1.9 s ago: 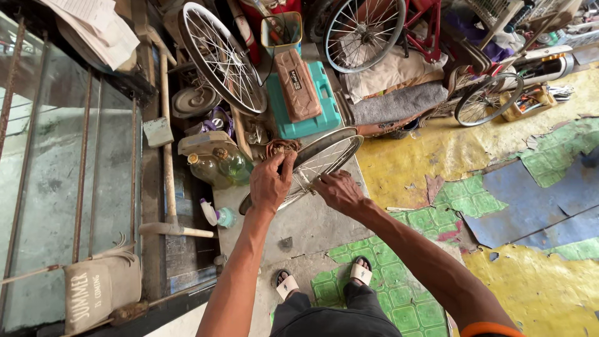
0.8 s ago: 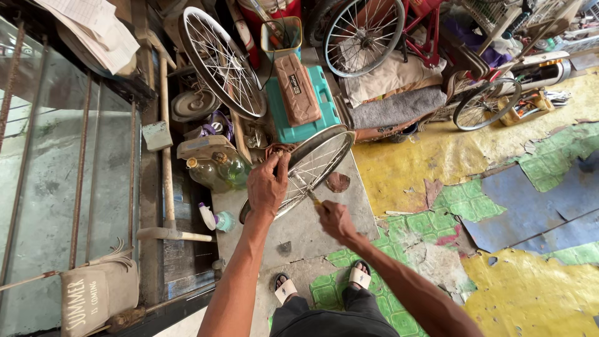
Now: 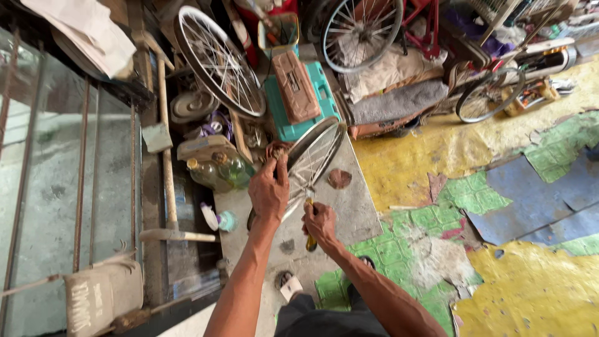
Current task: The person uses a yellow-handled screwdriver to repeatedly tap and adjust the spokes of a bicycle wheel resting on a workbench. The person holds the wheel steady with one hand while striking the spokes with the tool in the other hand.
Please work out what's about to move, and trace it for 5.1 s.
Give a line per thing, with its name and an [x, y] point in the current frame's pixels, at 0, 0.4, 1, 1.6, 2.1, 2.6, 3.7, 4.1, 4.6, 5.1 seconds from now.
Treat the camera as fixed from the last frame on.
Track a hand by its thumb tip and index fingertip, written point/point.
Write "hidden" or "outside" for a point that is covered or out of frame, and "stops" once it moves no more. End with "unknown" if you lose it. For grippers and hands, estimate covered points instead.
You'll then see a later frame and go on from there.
yellow-handled screwdriver: [310, 224] [303, 220] [296, 218] [302, 214] [314, 219] [322, 203] [327, 194] [328, 185] stops
left hand: [283, 157]/[279, 172] [284, 154]/[280, 170] [284, 154]/[281, 167] [284, 153]/[281, 166] [284, 154]/[282, 162] [285, 153]/[284, 163] [287, 152]/[286, 158] [286, 152]/[282, 165] [291, 154]/[287, 165] [300, 154]/[296, 166]
right hand: [304, 202]/[303, 215] [302, 198]/[298, 212] [298, 197]/[293, 208] [303, 193]/[297, 202] [307, 196]/[308, 207] [314, 195]/[318, 203] [321, 190]/[324, 193] [322, 180]/[326, 182] [322, 181]/[328, 190] [325, 182]/[330, 182]

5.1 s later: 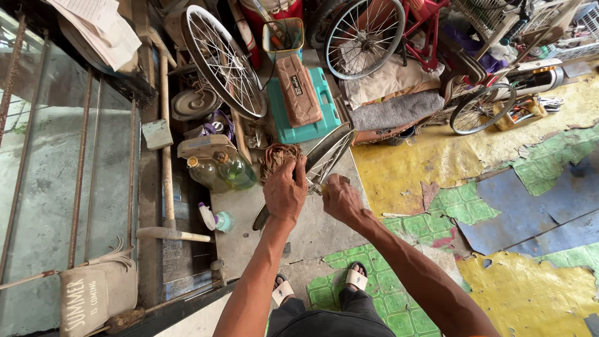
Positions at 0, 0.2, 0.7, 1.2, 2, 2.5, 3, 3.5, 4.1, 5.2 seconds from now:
yellow-handled screwdriver: [325, 192] [324, 191] [332, 217] [327, 195] [315, 206] [326, 188] [319, 192] [305, 217] [301, 201] [326, 190]
left hand: [302, 157]/[297, 169] [307, 160]/[302, 170] [313, 167]/[310, 176] [306, 164]/[303, 174] [295, 162]/[292, 169] [284, 161]/[277, 176] [279, 162]/[275, 174] [285, 163]/[279, 177] [286, 167]/[286, 173] [280, 162]/[275, 178]
right hand: [323, 187]/[328, 187] [327, 188]/[328, 190] [325, 200]/[328, 209] [325, 195]/[329, 204] [309, 204]/[313, 213] [322, 184]/[324, 184] [316, 188]/[316, 190] [305, 195]/[301, 203] [307, 183]/[304, 188] [319, 187]/[322, 188]

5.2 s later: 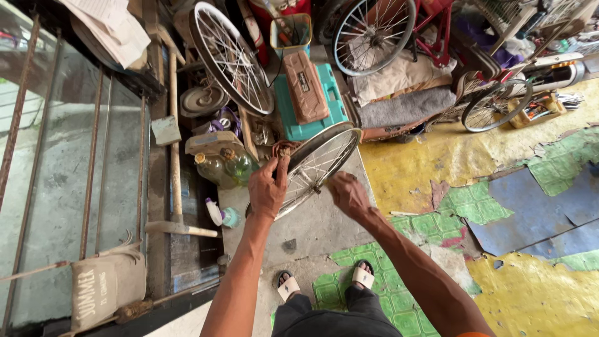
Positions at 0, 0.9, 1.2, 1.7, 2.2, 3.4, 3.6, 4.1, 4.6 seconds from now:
yellow-handled screwdriver: [331, 187] [333, 202] [332, 190] [331, 189] [331, 194] [316, 184] [318, 189] [309, 184] [300, 186]
left hand: [285, 158]/[279, 174] [287, 160]/[280, 176] [290, 161]/[286, 170] [294, 165]/[290, 167] [284, 158]/[279, 172] [282, 153]/[278, 169] [278, 152]/[274, 168] [277, 153]/[277, 164] [282, 155]/[280, 166]
right hand: [324, 184]/[327, 185] [321, 192]/[329, 201] [332, 188]/[340, 193] [333, 188]/[340, 190] [327, 192]/[331, 189] [314, 166]/[311, 181] [312, 169]/[308, 183] [308, 165]/[302, 176] [305, 165]/[299, 173]

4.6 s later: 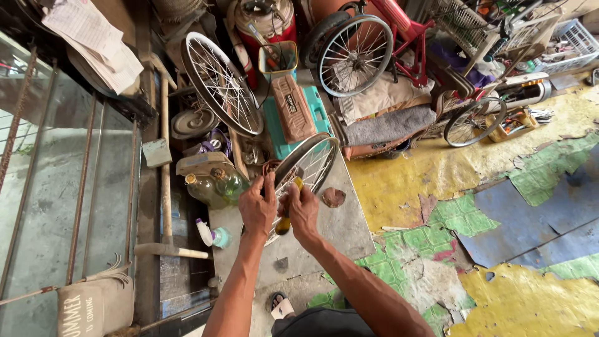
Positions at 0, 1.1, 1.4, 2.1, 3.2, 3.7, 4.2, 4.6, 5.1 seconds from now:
spoked metal bicycle wheel without tire: [292, 189] [299, 200] [301, 199] [305, 199] [305, 199] [302, 199] [299, 199] [299, 198] [294, 199]
yellow-handled screwdriver: [290, 204] [330, 193] [335, 191] [340, 171] [341, 197] [332, 198] [332, 199] [305, 217] [294, 205]
left hand: [271, 175]/[270, 186] [296, 163]/[292, 167] [303, 160]/[300, 167] [310, 160]/[305, 169] [308, 159]/[305, 165] [300, 162]/[296, 167] [291, 162]/[289, 165] [289, 161]/[288, 164] [280, 164]/[277, 168]
right hand: [294, 184]/[288, 192] [334, 190]/[334, 189] [337, 190]/[339, 190] [344, 182]/[344, 165] [340, 199]/[341, 196] [335, 201]/[329, 195] [330, 201]/[332, 205] [312, 200]/[303, 205] [304, 189]/[294, 191]

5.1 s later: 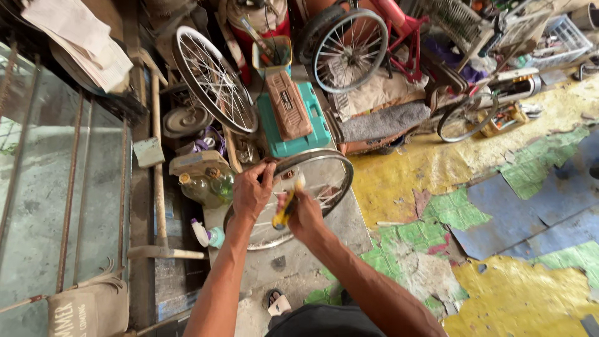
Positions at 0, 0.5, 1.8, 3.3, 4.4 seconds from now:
yellow-handled screwdriver: [288, 204] [284, 193] [298, 202] [322, 237] [311, 235]
left hand: [274, 164]/[271, 168] [276, 166]/[275, 169] [278, 163]/[278, 167] [277, 173]/[268, 185] [301, 185]/[280, 176]
right hand: [299, 188]/[289, 190] [298, 180]/[288, 182] [304, 184]/[296, 193] [315, 217]/[315, 226] [305, 214]/[304, 223]

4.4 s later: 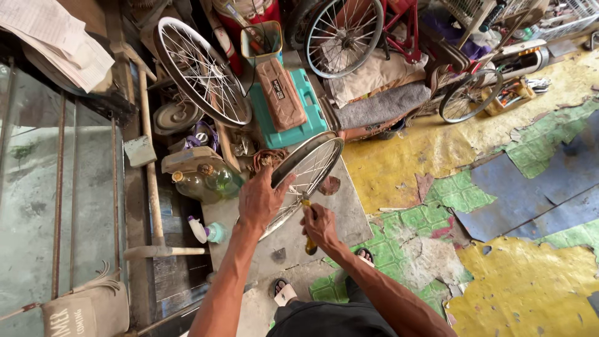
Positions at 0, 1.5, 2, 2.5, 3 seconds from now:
yellow-handled screwdriver: [309, 227] [323, 218] [318, 192] [320, 188] hidden
left hand: [294, 178]/[274, 169] [299, 178]/[280, 169] [304, 174]/[282, 172] [304, 176]/[284, 165] [306, 175]/[285, 163]
right hand: [303, 205]/[302, 215] [312, 202]/[313, 213] [319, 197]/[317, 194] [319, 191]/[312, 186] [323, 192]/[314, 186]

